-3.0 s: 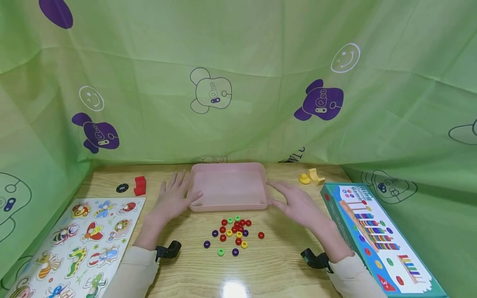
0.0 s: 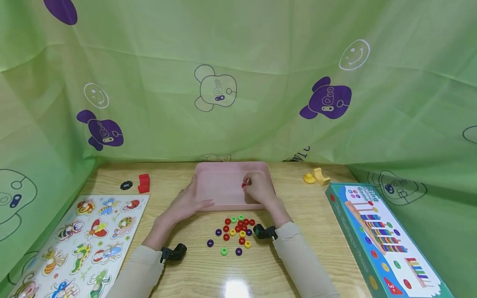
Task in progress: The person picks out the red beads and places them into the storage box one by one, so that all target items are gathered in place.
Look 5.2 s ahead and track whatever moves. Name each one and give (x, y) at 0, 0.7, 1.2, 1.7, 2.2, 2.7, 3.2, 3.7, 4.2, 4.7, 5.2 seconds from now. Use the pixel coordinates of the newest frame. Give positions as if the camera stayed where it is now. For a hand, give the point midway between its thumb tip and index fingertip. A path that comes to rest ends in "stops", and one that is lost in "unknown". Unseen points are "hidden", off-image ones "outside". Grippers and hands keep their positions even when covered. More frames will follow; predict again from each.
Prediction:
red bead: (252, 222) (252, 222) (252, 222) (251, 221) (251, 221) (251, 214) (251, 196) (241, 191) (239, 187) (235, 192) (235, 192)
right hand: (249, 187) (243, 201) (252, 221) (253, 225) (253, 227) (253, 220) (250, 201) (242, 197) (238, 191) (239, 193) (237, 203)

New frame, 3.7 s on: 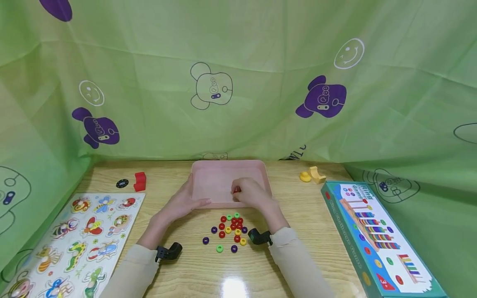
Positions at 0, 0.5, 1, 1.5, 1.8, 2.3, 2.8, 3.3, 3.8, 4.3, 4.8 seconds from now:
red bead: (240, 220) (240, 220) (240, 220) (240, 220) (240, 220) (240, 220) (239, 222) (239, 222) (239, 221) (240, 201) (241, 191)
right hand: (238, 196) (234, 190) (235, 191) (233, 201) (237, 210) (246, 226) (245, 225) (243, 224) (244, 224) (242, 208) (246, 194)

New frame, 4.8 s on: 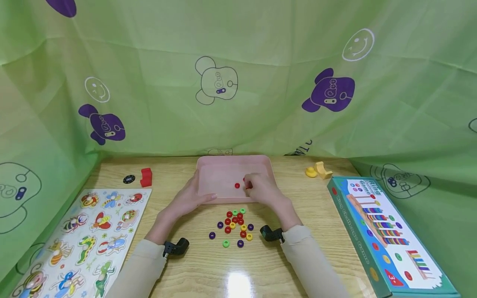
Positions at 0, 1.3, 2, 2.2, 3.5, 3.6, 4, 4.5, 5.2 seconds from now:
right hand: (251, 190) (252, 194) (247, 218) (249, 223) (243, 226) (243, 225) (246, 221) (239, 227) (241, 231)

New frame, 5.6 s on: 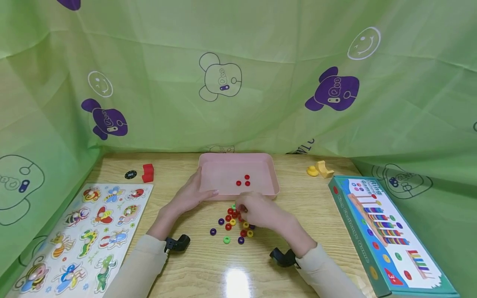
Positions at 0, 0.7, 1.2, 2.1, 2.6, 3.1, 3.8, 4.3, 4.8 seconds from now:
red bead: (242, 209) (239, 214) (252, 184) stops
red bead: (238, 212) (238, 212) (238, 212) (238, 212) (237, 209) (236, 210) hidden hidden (252, 179)
right hand: (243, 215) (242, 221) (251, 191) (245, 190) (240, 213) (237, 215) (258, 189) (250, 182) (234, 212)

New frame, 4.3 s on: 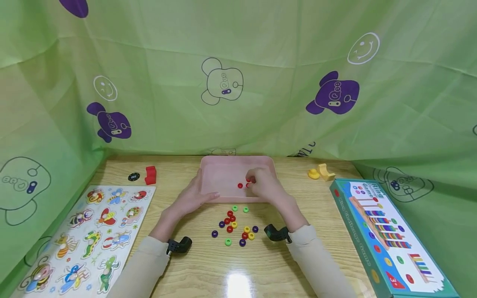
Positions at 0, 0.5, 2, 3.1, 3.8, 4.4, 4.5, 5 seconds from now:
red bead: (230, 213) (230, 213) (245, 185) (249, 181) stops
red bead: (233, 219) (233, 219) (233, 219) (233, 218) (250, 189) (243, 187) stops
right hand: (251, 184) (235, 214) (249, 191) (234, 223) (249, 194) (248, 188) (242, 194) (229, 224)

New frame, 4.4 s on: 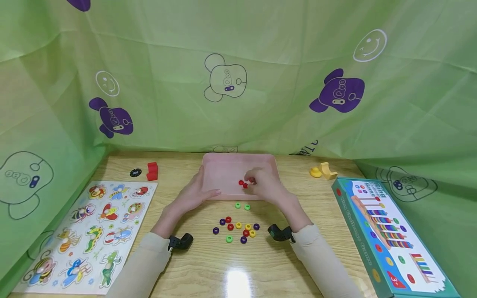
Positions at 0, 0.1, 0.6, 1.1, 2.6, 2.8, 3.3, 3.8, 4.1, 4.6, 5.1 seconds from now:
red bead: (228, 219) (228, 219) (230, 217) (238, 197) (263, 177) stops
red bead: (230, 227) (230, 227) (230, 227) (230, 227) (232, 228) (232, 227) (232, 224) (235, 210) (246, 188) (250, 179) (250, 179)
right hand: (250, 186) (244, 192) (230, 222) (238, 202) (235, 233) (234, 232) (234, 231) (236, 216) (247, 193) (255, 185) (249, 205)

